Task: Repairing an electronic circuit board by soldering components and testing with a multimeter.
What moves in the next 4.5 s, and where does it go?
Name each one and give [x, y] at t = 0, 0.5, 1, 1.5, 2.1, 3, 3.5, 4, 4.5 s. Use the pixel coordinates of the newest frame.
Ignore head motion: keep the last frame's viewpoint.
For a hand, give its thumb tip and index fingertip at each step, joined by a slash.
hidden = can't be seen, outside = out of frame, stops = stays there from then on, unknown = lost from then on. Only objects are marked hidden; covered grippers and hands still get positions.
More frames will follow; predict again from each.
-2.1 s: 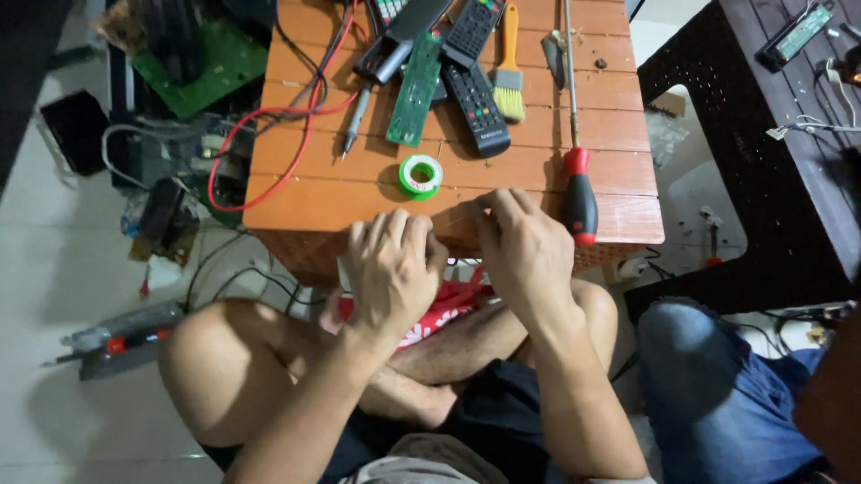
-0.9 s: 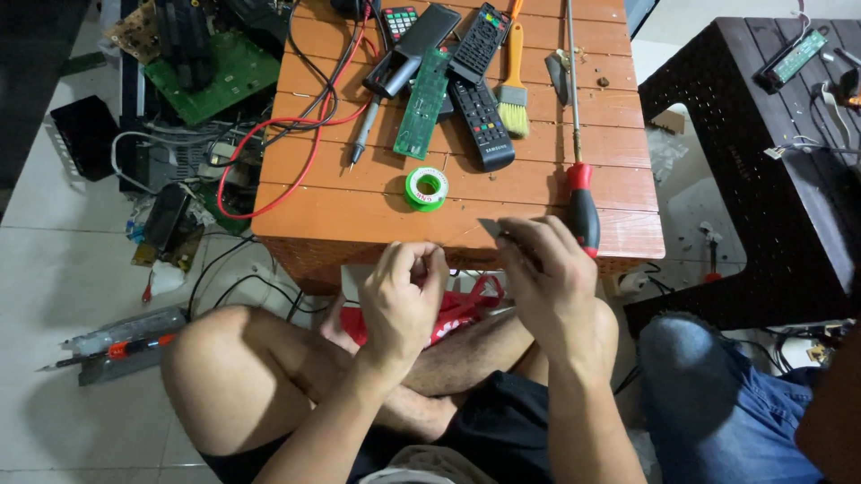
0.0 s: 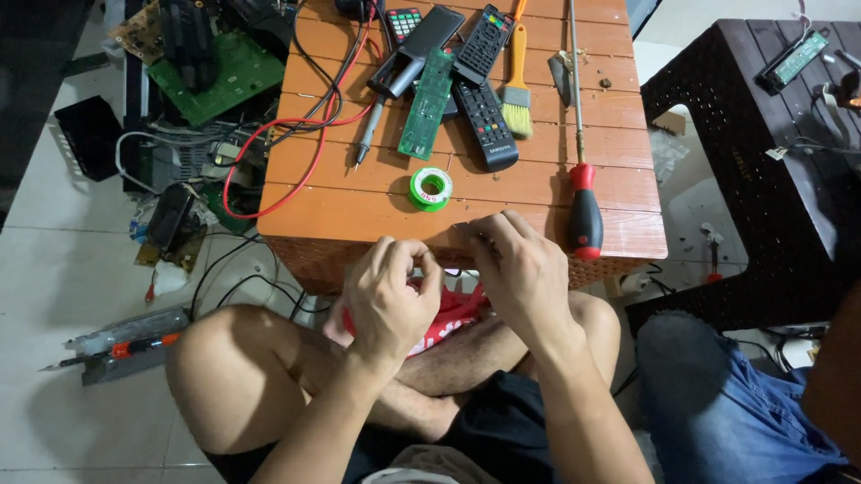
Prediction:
silver utility knife blade: [476, 235] [477, 233] [476, 231] [481, 221] [444, 238] [446, 230] [445, 232] [492, 209] [434, 244]
left hand: [424, 254]/[424, 262] [425, 258]/[422, 253] [423, 252]/[437, 244] [443, 249]/[431, 250] [440, 246]/[434, 247] [430, 256]/[430, 257] [425, 292]/[424, 291] [426, 274]/[430, 282] [428, 255]/[431, 277]
right hand: [473, 241]/[475, 239] [474, 240]/[476, 236] [474, 239]/[476, 231] [483, 230]/[483, 220] [449, 246]/[451, 240] [454, 239]/[458, 232] [455, 239]/[459, 228] [501, 227]/[499, 207] [450, 244]/[444, 241]

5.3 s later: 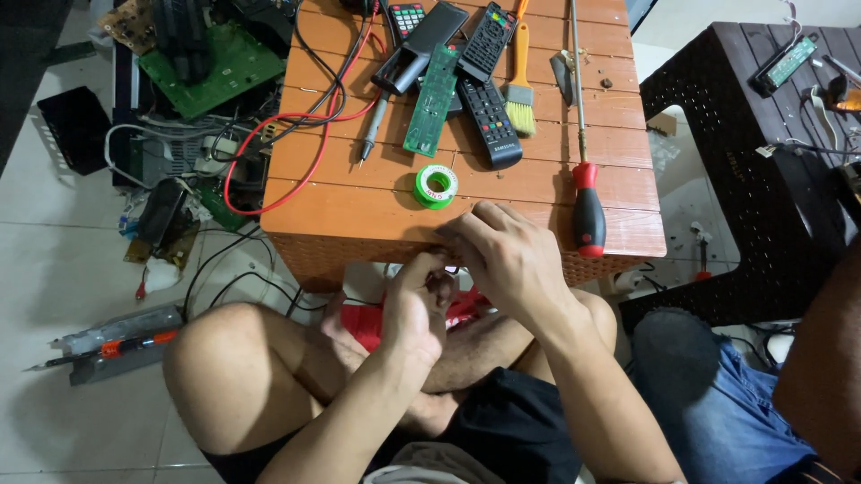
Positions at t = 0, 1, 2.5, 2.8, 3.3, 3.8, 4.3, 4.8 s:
silver utility knife blade: [445, 230] [452, 222] [575, 218] [513, 216] [476, 220] stops
left hand: [445, 254]/[433, 263] [424, 298]/[431, 295] [496, 233]/[498, 229] [468, 241]/[470, 239] [461, 243]/[466, 242] [457, 252]/[463, 249] [457, 251]/[461, 248] [453, 250]/[453, 251]
right hand: [459, 238]/[458, 239] [470, 231]/[465, 220] [569, 252]/[591, 221] [516, 228]/[513, 220] [484, 227]/[490, 231] [493, 222]/[495, 225] [491, 230]/[489, 227] [489, 228]/[487, 223]

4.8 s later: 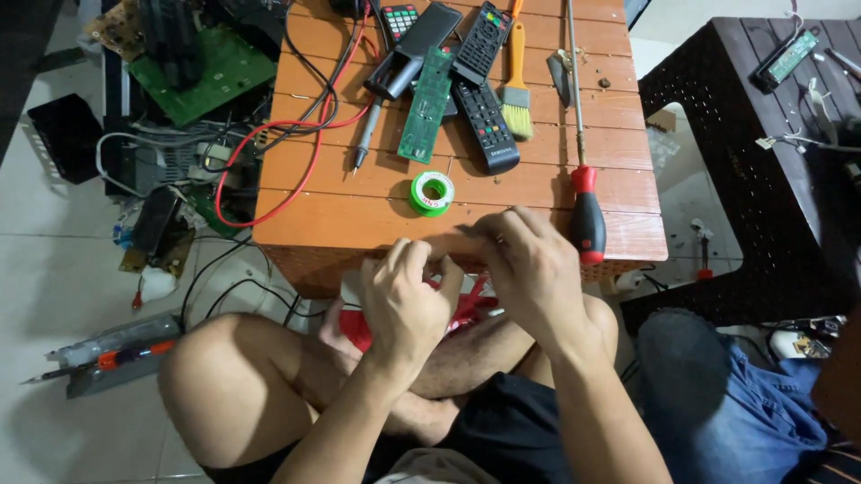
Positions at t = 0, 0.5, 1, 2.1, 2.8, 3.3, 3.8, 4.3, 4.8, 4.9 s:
silver utility knife blade: [467, 231] [444, 236] [454, 230] [507, 184] stops
green solder wire spool: [430, 194] [430, 194] [430, 194] [430, 194] [430, 194] [430, 194] [430, 194] [435, 208] [419, 263] [418, 265]
left hand: [443, 261]/[442, 263] [444, 264]/[443, 264] [443, 265]/[442, 265] [234, 333]/[209, 323] [162, 327]/[169, 337] [165, 326]/[175, 344] [175, 322]/[179, 338] stops
right hand: [480, 238]/[477, 234] [462, 240]/[462, 231] [463, 234]/[465, 228] [489, 215]/[488, 202] [453, 252]/[450, 228] [500, 220]/[499, 199] [481, 209]/[484, 183] [427, 231]/[433, 185] [416, 283]/[418, 241] [413, 285]/[415, 243]

